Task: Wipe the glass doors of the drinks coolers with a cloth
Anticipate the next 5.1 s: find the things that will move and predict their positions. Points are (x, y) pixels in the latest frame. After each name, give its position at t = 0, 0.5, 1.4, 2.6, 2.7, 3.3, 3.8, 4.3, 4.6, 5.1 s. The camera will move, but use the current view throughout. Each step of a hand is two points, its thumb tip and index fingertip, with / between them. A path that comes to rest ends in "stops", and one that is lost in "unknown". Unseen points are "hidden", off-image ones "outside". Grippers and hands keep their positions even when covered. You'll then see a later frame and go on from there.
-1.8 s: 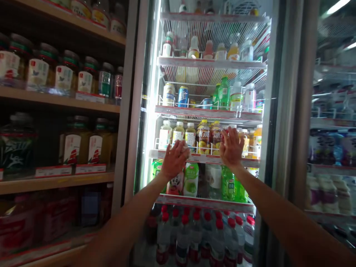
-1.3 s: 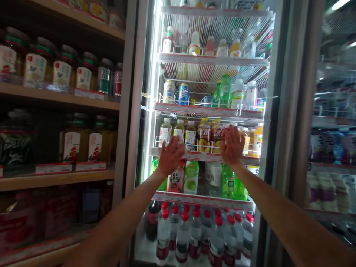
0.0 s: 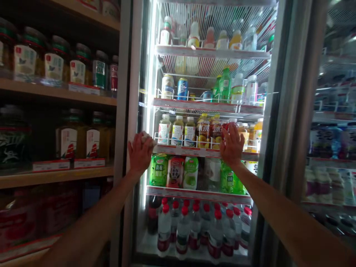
small pale cleaning cloth: (146, 139) (159, 143) (168, 159) (171, 130) (193, 144) (195, 162) (176, 163) (171, 162) (199, 146) (213, 134)
left hand: (156, 149)/(157, 141) (166, 153)/(169, 145) (165, 168)/(171, 162) (180, 142)/(182, 134) (193, 154)/(198, 148) (188, 169)/(195, 164) (175, 171)/(180, 164) (169, 168)/(174, 161) (196, 153)/(197, 139) (182, 163)/(177, 146)
right hand: (221, 141)/(223, 128) (221, 142)/(223, 129) (221, 148)/(223, 134) (220, 147)/(223, 135) (221, 147)/(223, 135) (221, 147)/(223, 135) (221, 147)/(223, 134) (221, 147)/(222, 134) (210, 153)/(206, 141) (213, 149)/(209, 139)

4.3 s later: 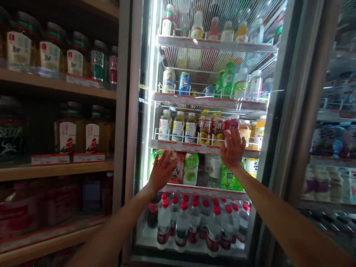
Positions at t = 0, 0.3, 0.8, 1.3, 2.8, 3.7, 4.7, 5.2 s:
small pale cleaning cloth: (171, 157) (200, 142) (214, 129) (197, 147) hidden (255, 167) (206, 182) (193, 192)
left hand: (169, 164)/(175, 156) (197, 149)/(198, 134) (182, 158)/(177, 141) (183, 158)/(177, 141) (182, 158)/(177, 142) (181, 159)/(177, 145) (171, 182)/(174, 171) (169, 188)/(172, 176)
right hand: (222, 143)/(224, 130) (211, 149)/(207, 136) (214, 145)/(210, 135) (204, 158)/(195, 149) unknown

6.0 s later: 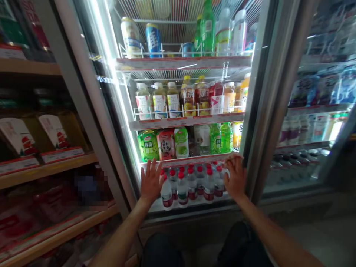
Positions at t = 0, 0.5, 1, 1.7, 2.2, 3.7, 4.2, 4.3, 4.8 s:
small pale cleaning cloth: (234, 160) (199, 156) (158, 159) (170, 159) (187, 154) (235, 149) (248, 146) (243, 160) (244, 146)
left hand: (163, 173)/(162, 161) (155, 175)/(154, 162) (134, 184)/(130, 172) (146, 186)/(145, 173) (169, 176)/(171, 163) (197, 167)/(203, 156) (200, 165)/(206, 154) (200, 165)/(205, 155) (194, 155)/(199, 144)
right hand: (222, 172)/(221, 161) (195, 172)/(190, 160) (164, 178)/(154, 166) (173, 180)/(166, 166) (188, 173)/(181, 160) (229, 163)/(227, 151) (237, 159)/(239, 146) (236, 168)/(238, 154) (235, 155)/(238, 142)

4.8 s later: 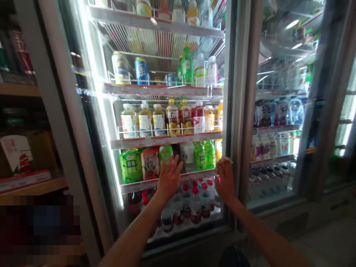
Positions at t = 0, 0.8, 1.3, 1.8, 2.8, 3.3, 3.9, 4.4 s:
small pale cleaning cloth: (224, 163) (224, 132) (222, 137) (218, 138) (181, 149) (172, 151) (186, 139) (174, 143)
left hand: (178, 174)/(182, 163) (171, 158)/(174, 146) (157, 159)/(159, 146) (154, 163)/(156, 151) (145, 160)/(142, 147) (145, 161)/(140, 147) (145, 157)/(140, 143) (151, 156)/(147, 143)
right hand: (217, 172)/(219, 160) (213, 147)/(213, 137) (210, 147)/(212, 137) (206, 149)/(205, 139) (182, 161)/(175, 152) (176, 165)/(167, 156) (185, 151)/(180, 142) (178, 157)/(169, 150)

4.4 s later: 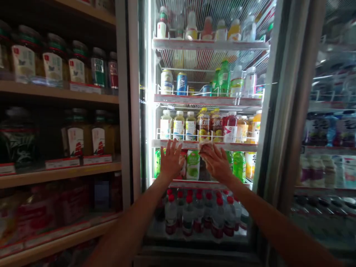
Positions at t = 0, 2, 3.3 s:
small pale cleaning cloth: (205, 148) hidden outside
left hand: (183, 157)/(182, 144) (173, 42)/(170, 21) (160, 12)/(150, 5)

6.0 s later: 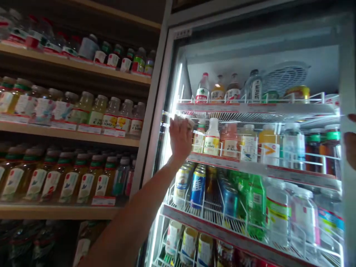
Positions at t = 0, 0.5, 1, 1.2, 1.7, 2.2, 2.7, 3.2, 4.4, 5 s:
small pale cleaning cloth: (182, 124) (176, 130) (172, 131) (209, 155) (235, 161) (234, 164) (240, 183) (236, 186) (182, 167) (169, 163)
left hand: (193, 132)/(194, 121) (188, 137)/(187, 126) (182, 140)/(182, 129) (208, 165)/(214, 154) (236, 171)/(244, 160) (232, 174)/(240, 162) (234, 189)/(240, 177) (231, 193)/(239, 185) (189, 178)/(193, 168) (181, 173)/(182, 161)

